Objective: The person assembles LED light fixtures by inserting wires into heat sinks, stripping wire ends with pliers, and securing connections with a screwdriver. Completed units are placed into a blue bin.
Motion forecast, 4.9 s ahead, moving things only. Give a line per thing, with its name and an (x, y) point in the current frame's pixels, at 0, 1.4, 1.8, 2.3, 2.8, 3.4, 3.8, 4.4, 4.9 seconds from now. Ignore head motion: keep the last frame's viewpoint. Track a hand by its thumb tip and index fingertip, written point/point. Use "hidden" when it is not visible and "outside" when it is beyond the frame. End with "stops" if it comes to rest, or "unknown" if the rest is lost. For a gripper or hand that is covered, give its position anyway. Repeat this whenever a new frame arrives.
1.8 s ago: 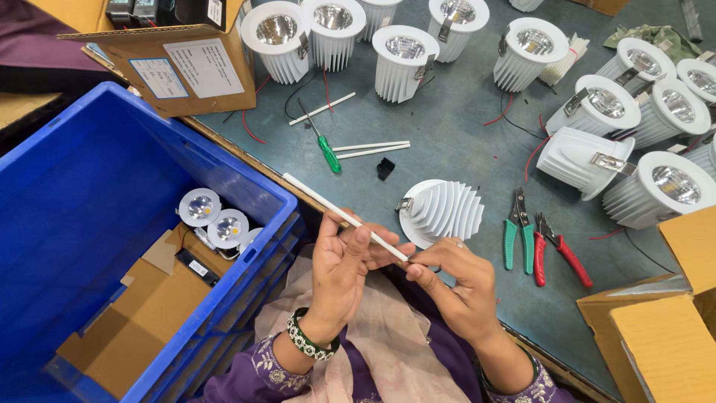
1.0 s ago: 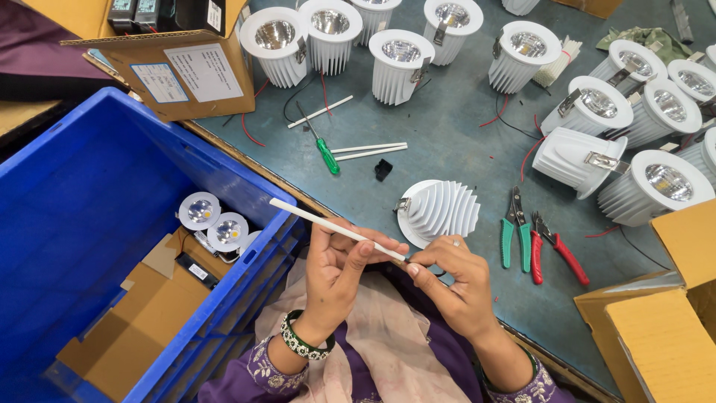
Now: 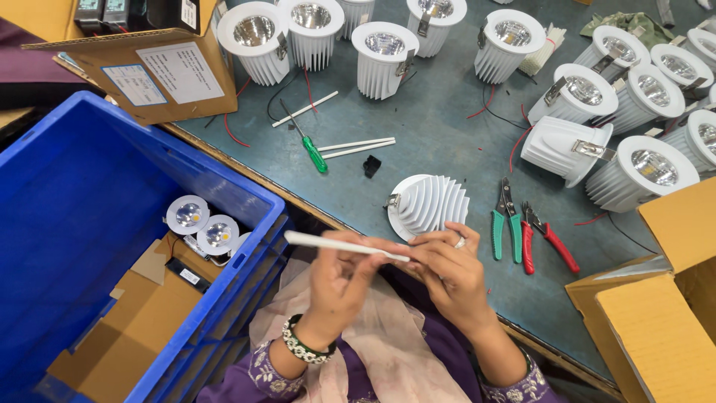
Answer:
white finned LED downlight housing: (430, 207) (443, 178) (456, 174) (457, 178) (459, 179) (461, 181) (463, 182) (437, 178) (437, 178)
white wire sleeve tube: (347, 246) (424, 238) (454, 168) (475, 163) (470, 164) (475, 147) (475, 155) hidden hidden
green-handled wire stripper: (506, 221) (506, 221) (506, 221) hidden hidden hidden hidden (497, 216) (488, 223)
left hand: (377, 256)/(365, 240) (442, 218)/(438, 206) (460, 181)/(457, 166) (465, 176)/(462, 164) (460, 174)/(463, 163) (472, 162)/(463, 153) (468, 170)/(463, 162) (490, 174)/(499, 151) (491, 192)/(496, 182)
right hand: (408, 262)/(407, 254) (427, 220)/(458, 157) (422, 215)/(467, 150) (420, 214)/(462, 153) (420, 212)/(463, 153) (421, 213)/(462, 153) (421, 214)/(462, 152) (470, 233)/(494, 212) (481, 232)/(495, 210)

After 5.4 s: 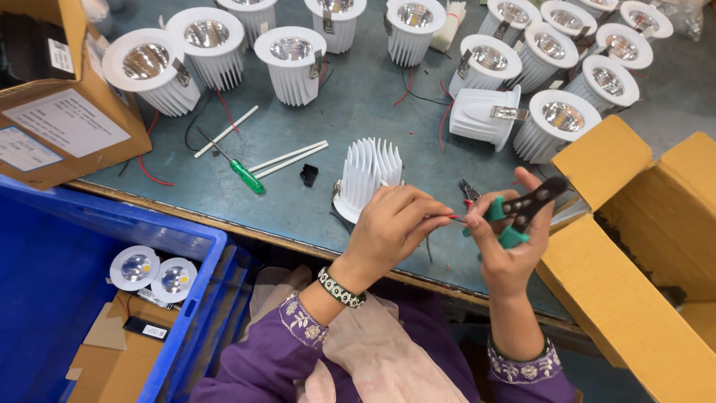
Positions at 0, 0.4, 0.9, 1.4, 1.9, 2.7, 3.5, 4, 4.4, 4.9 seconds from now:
green-handled wire stripper: (515, 213) (493, 221) (527, 228) (491, 226) (474, 223) (440, 224) (445, 226) (447, 233) (444, 237) (436, 249)
left hand: (447, 224)/(445, 211) (451, 233)/(447, 222) (444, 230)/(439, 220) (434, 225)/(432, 212) (415, 215)/(412, 203) (416, 229)/(414, 218) (414, 230)/(412, 219) (416, 229)/(415, 221) (417, 227)/(414, 221) (419, 224)/(411, 230)
right hand: (470, 214)/(518, 174) (462, 227)/(499, 188) (477, 228)/(521, 203) (460, 228)/(482, 210) (466, 223)/(460, 198) (433, 228)/(445, 195) (451, 231)/(446, 203) (433, 232)/(457, 207) (427, 231)/(446, 221) (420, 246)/(420, 235)

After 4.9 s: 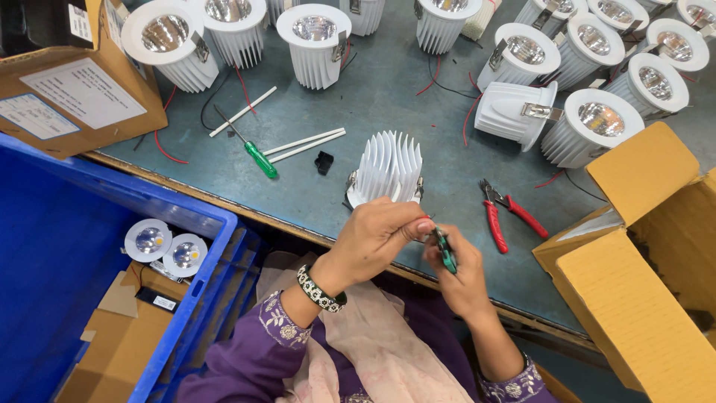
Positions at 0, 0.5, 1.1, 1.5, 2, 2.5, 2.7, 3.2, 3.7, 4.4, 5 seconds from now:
green-handled wire stripper: (444, 249) (485, 225) (510, 210) (518, 216) (541, 240) (453, 228) (449, 230) (449, 232) (451, 237) (446, 237) (478, 216)
left hand: (429, 225)/(420, 230) (420, 224)/(421, 226) (433, 246)/(422, 234) (439, 247)/(434, 233) (425, 230)/(421, 231) (424, 238)/(415, 239) (422, 238)/(415, 239) (423, 240)/(418, 238) (421, 237)/(415, 236) (424, 218)/(429, 224) (425, 225)/(433, 229)
right hand: (427, 245)/(428, 233) (491, 230)/(463, 228) (454, 237)/(482, 230) (457, 242)/(493, 237) (496, 230)/(510, 234) (448, 242)/(442, 219) (446, 246)/(438, 217) (445, 240)/(436, 218) (435, 247)/(454, 240) (440, 248)/(428, 238) (483, 232)/(463, 247)

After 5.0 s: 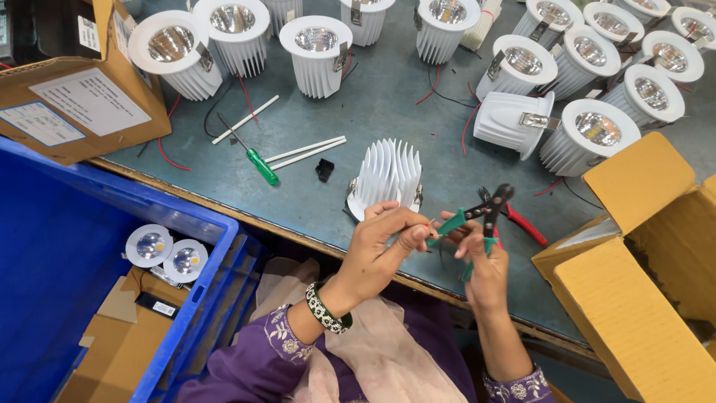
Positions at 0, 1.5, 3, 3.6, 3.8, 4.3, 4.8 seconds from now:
white finned LED downlight housing: (387, 177) (370, 189) (426, 198) stops
white wire sleeve tube: hidden (393, 205) (366, 224) (370, 220) (373, 220) (377, 220) hidden
green-handled wire stripper: (475, 224) (437, 218) stops
black LED driver with label: hidden hidden hidden hidden (60, 23) (238, 140) (300, 231)
left hand: (424, 232)/(432, 236) (376, 228)/(326, 153) (102, 57)/(58, 44) (86, 54)/(40, 39) (82, 42)/(53, 50) (227, 176)/(221, 145) (303, 242)/(305, 208)
right hand: (481, 239)/(462, 254) (376, 266)/(381, 262) (354, 265)/(356, 261) (352, 262)/(355, 257) (354, 260)/(355, 256) (360, 253)/(363, 251) (367, 245)/(370, 243)

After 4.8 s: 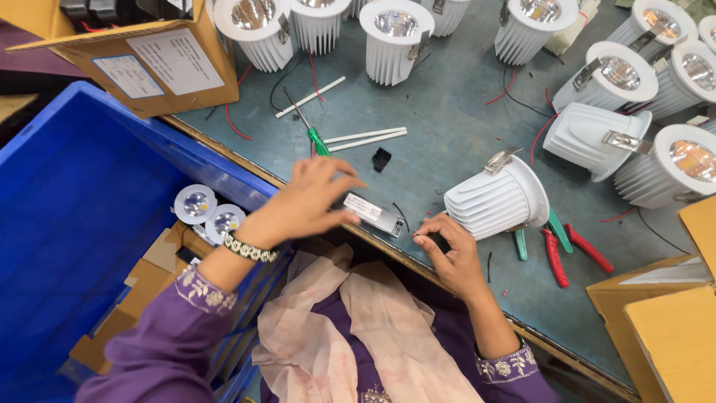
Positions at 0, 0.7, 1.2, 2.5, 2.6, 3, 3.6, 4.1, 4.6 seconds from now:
black LED driver with label: (369, 213) (359, 211) (358, 216) (361, 197) stops
green screwdriver: (314, 137) (314, 137) (314, 137) (314, 137) (314, 137) (317, 149) (318, 131) (351, 158) (361, 172)
left hand: (353, 223)/(360, 188) (354, 226)/(357, 226) (356, 226)/(371, 198) (403, 229)/(399, 225) (391, 222)/(391, 219) (313, 150)/(317, 139) (300, 122)/(304, 118) (373, 165)/(373, 165) (382, 180)/(378, 178)

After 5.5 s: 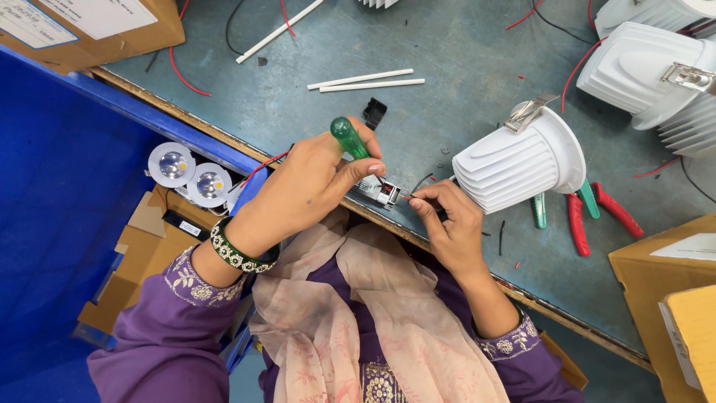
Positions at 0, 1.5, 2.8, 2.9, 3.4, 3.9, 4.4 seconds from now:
green screwdriver: (356, 146) (369, 168) (376, 177) (377, 179) (378, 179) (381, 182) (384, 187)
left hand: (382, 162)/(374, 155) (391, 186)/(380, 171) (396, 193)/(382, 176) (396, 195)/(382, 177) (398, 198)/(382, 180) (400, 198)/(384, 181) (398, 200)/(389, 182)
right hand: (412, 198)/(416, 196) (401, 194)/(404, 189) stops

